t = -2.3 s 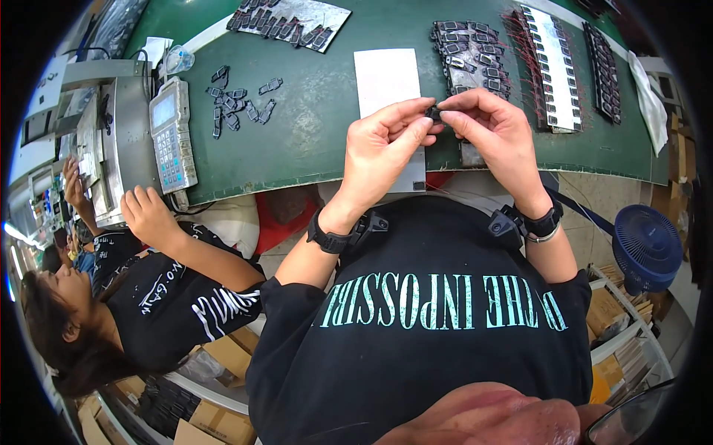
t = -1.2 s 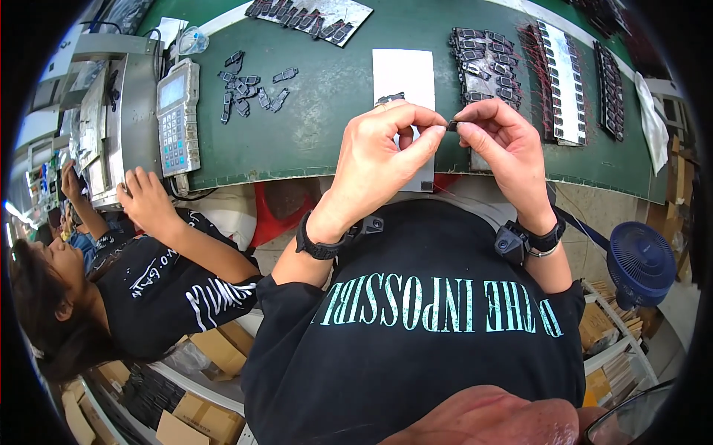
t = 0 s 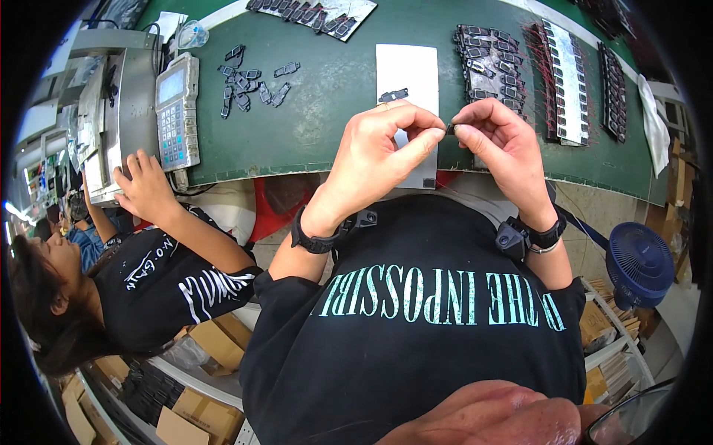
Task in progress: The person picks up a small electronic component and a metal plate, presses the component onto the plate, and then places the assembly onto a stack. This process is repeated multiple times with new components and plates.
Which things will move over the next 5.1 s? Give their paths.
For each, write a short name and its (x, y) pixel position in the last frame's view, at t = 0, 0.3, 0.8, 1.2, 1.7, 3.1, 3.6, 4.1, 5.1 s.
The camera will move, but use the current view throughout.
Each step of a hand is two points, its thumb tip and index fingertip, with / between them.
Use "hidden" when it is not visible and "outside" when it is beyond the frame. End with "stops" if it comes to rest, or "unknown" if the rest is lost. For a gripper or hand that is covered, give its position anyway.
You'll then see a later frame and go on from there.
black plastic speaker housing: (393, 96) (393, 96) (393, 96) (393, 96) (393, 96) (403, 98) (459, 134) (454, 125) (456, 151)
small wired speaker: (450, 129) (450, 133) (451, 141) (449, 142) (450, 149) (506, 117) (465, 134) (459, 125) (459, 151)
left hand: (436, 137)/(434, 133) (435, 140)/(431, 137) (428, 132)/(427, 131) (437, 138)/(433, 136) (435, 138)/(433, 135) (390, 112)/(388, 97) (450, 147)/(455, 123) (445, 138)/(447, 116) (447, 143)/(446, 139)
right hand: (459, 131)/(456, 120) (459, 133)/(456, 123) (460, 140)/(454, 128) (458, 141)/(458, 124) (458, 146)/(457, 130) (511, 118)/(503, 108) (480, 137)/(472, 125) (473, 132)/(470, 123) (472, 155)/(461, 138)

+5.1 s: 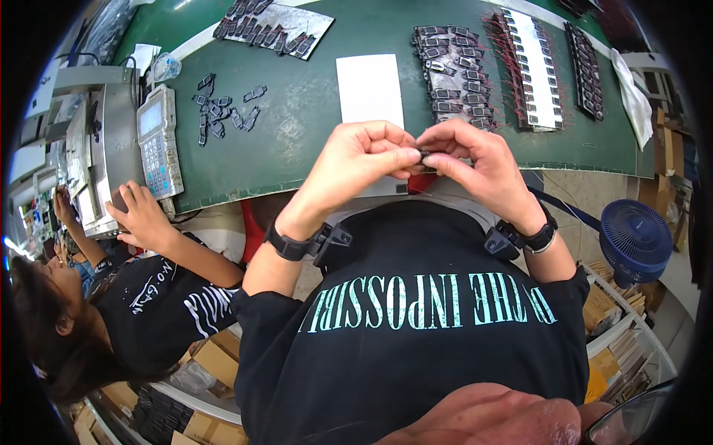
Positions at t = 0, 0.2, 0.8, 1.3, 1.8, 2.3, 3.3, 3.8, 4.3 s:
black plastic speaker housing: (422, 155) (418, 83) (446, 76) (446, 79) hidden hidden hidden hidden hidden
small wired speaker: (424, 155) (420, 83) (448, 76) (448, 79) hidden hidden hidden hidden hidden
small wired speaker: (401, 189) (401, 189) (401, 189) (401, 189) (401, 189) (401, 189) (430, 180) (445, 136) (446, 117)
black plastic speaker housing: hidden hidden hidden hidden hidden hidden hidden (420, 105) (432, 114)
left hand: (412, 149)/(413, 144) (408, 83)/(404, 84) (436, 75)/(423, 76) (389, 103)/(380, 104) (337, 130)/(333, 129) (266, 94)/(266, 86) (281, 94)/(286, 82) (403, 109)/(405, 95) (419, 118)/(423, 110)
right hand: (438, 157)/(426, 142) (464, 101)/(459, 89) (472, 92)/(468, 82) (466, 117)/(457, 104) (469, 139)/(462, 129) (472, 136)/(466, 127) (439, 183)/(440, 172) (459, 136)/(446, 111) (457, 120)/(448, 104)

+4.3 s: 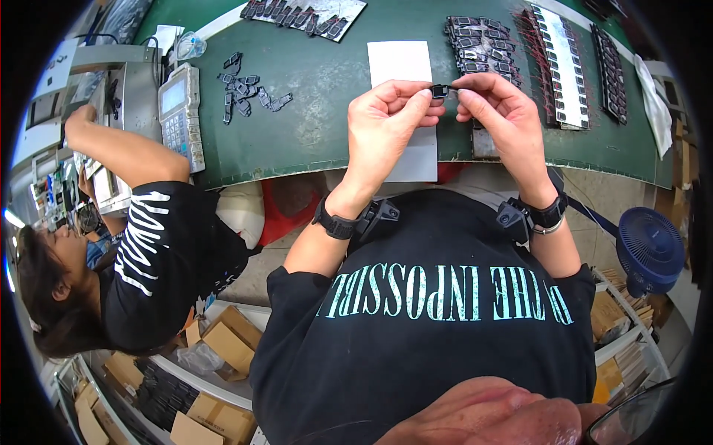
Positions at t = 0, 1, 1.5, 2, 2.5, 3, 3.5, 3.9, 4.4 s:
small wired speaker: (452, 90) (443, 102) (444, 105) (447, 109) (445, 120) (474, 140) (477, 137) (484, 132) hidden
black plastic speaker housing: (439, 90) (440, 102) (442, 105) (445, 109) (444, 121) (472, 140) (474, 137) (482, 132) hidden
bare metal plate: (402, 110) (402, 110) (402, 110) (402, 110) (402, 110) (402, 110) (402, 110) (402, 110) (380, 79)
left hand: (426, 92)/(430, 87) (429, 101)/(427, 101) (432, 104)/(432, 104) (435, 106)/(436, 107) (446, 132)/(440, 128) (469, 139)/(460, 141) (469, 145)/(462, 132) (446, 149)/(447, 128) (345, 147)/(362, 110)
right hand: (465, 96)/(455, 81) (459, 107)/(454, 95) (457, 106)/(454, 101) (459, 108)/(456, 100) (465, 128)/(460, 118) (519, 158)/(516, 135) (498, 155)/(493, 134) (514, 152)/(509, 134) (544, 159)/(535, 141)

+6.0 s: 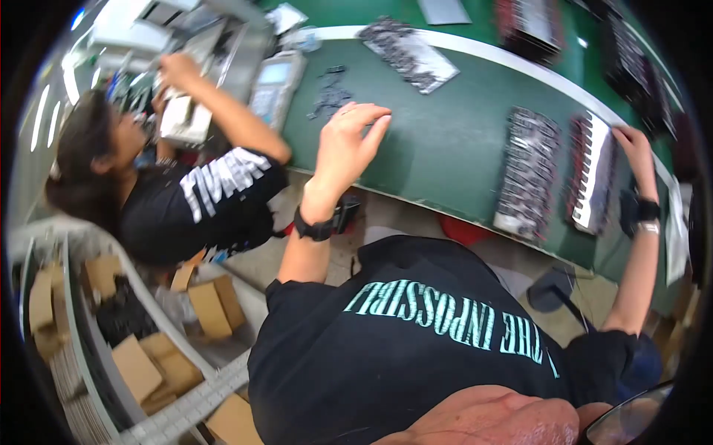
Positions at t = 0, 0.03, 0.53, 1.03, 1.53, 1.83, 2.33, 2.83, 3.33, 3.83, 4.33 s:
pile of black plastic housings: (331, 95) (331, 95) (333, 118) (394, 113) stops
black plastic speaker housing: hidden hidden hidden hidden hidden (414, 90) (476, 127) (477, 139) (483, 144) (481, 148) (487, 146)
small wired speaker: hidden hidden hidden hidden hidden (600, 112) (499, 149) (498, 154) (490, 151) (481, 152) (490, 148)
left hand: (384, 122)/(386, 115) (371, 122)/(373, 115) (353, 99)/(328, 72) (421, 132)/(396, 96) (400, 97)/(401, 90) (410, 99)/(415, 90) (471, 126)/(476, 118) (466, 136)/(466, 133) (474, 142)/(474, 140) (475, 147)/(477, 145) (478, 145)/(478, 145)
right hand: (610, 123)/(610, 120) (613, 125)/(612, 122) (609, 121)/(607, 122) (593, 104)/(594, 107) (601, 96)/(602, 92) (608, 119)/(597, 105) (502, 155)/(499, 143) (503, 159)/(504, 152) (496, 161)/(501, 152) (489, 171)/(487, 159) (503, 160)/(502, 142)

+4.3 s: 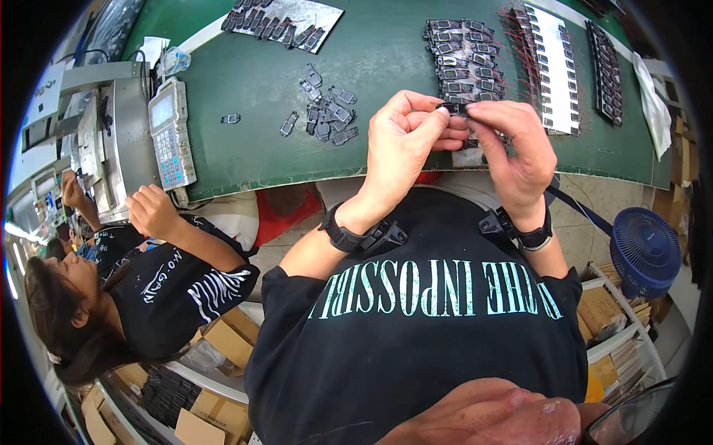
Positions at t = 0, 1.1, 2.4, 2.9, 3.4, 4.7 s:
black plastic speaker housing: (452, 108) (452, 108) (462, 121) (452, 119) (440, 143) hidden
small wired speaker: (457, 109) (455, 108) (464, 121) (455, 119) (442, 143) hidden
left hand: (440, 108)/(439, 105) (439, 107)/(444, 109) (452, 118)/(455, 119) (441, 115)/(440, 116) (434, 144)/(427, 142) (143, 258)/(136, 242)
right hand: (476, 121)/(474, 104) (474, 117)/(474, 104) (472, 125)/(467, 113) (465, 120)/(457, 110) (452, 147)/(446, 127) (559, 33)/(558, 13)

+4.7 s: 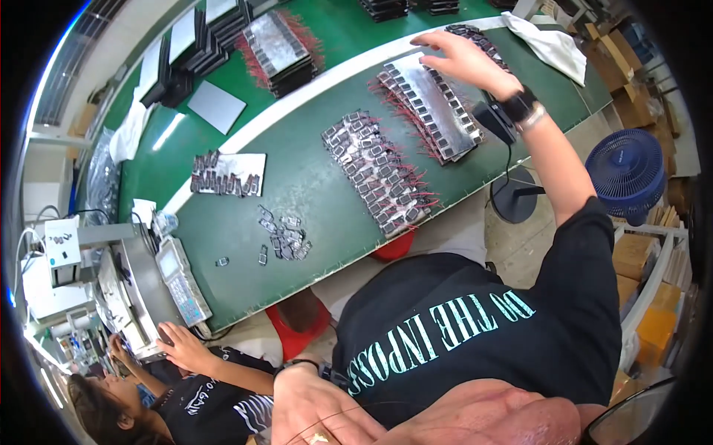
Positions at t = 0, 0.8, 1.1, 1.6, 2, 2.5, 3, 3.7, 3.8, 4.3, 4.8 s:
metal plate lined with wired speakers: (435, 102) (438, 88) (456, 89) (438, 91) (431, 101) stops
plate of assembled black speaker modules: (377, 172) (377, 172) (377, 172) (377, 172) (377, 172) (372, 166) (365, 174) (334, 158) (333, 156) (476, 59) (479, 54)
left hand: (185, 379)/(176, 366) (167, 346)/(157, 336) outside (362, 400)/(395, 357) (354, 178)/(332, 169) (340, 158)/(329, 152) (354, 171)/(336, 150) (282, 204)/(269, 188) (286, 204)/(272, 187) (286, 216)/(273, 194) (299, 208)/(288, 190)
right hand: (424, 60)/(414, 43) (430, 25)/(422, 24) (445, 28)/(436, 27) (433, 45)/(427, 40) (405, 142)/(404, 111) (390, 158)/(386, 129) (380, 168)/(385, 129) (368, 178)/(343, 130) (370, 175)/(345, 125) (489, 61)/(474, 42) (486, 49)/(480, 41)

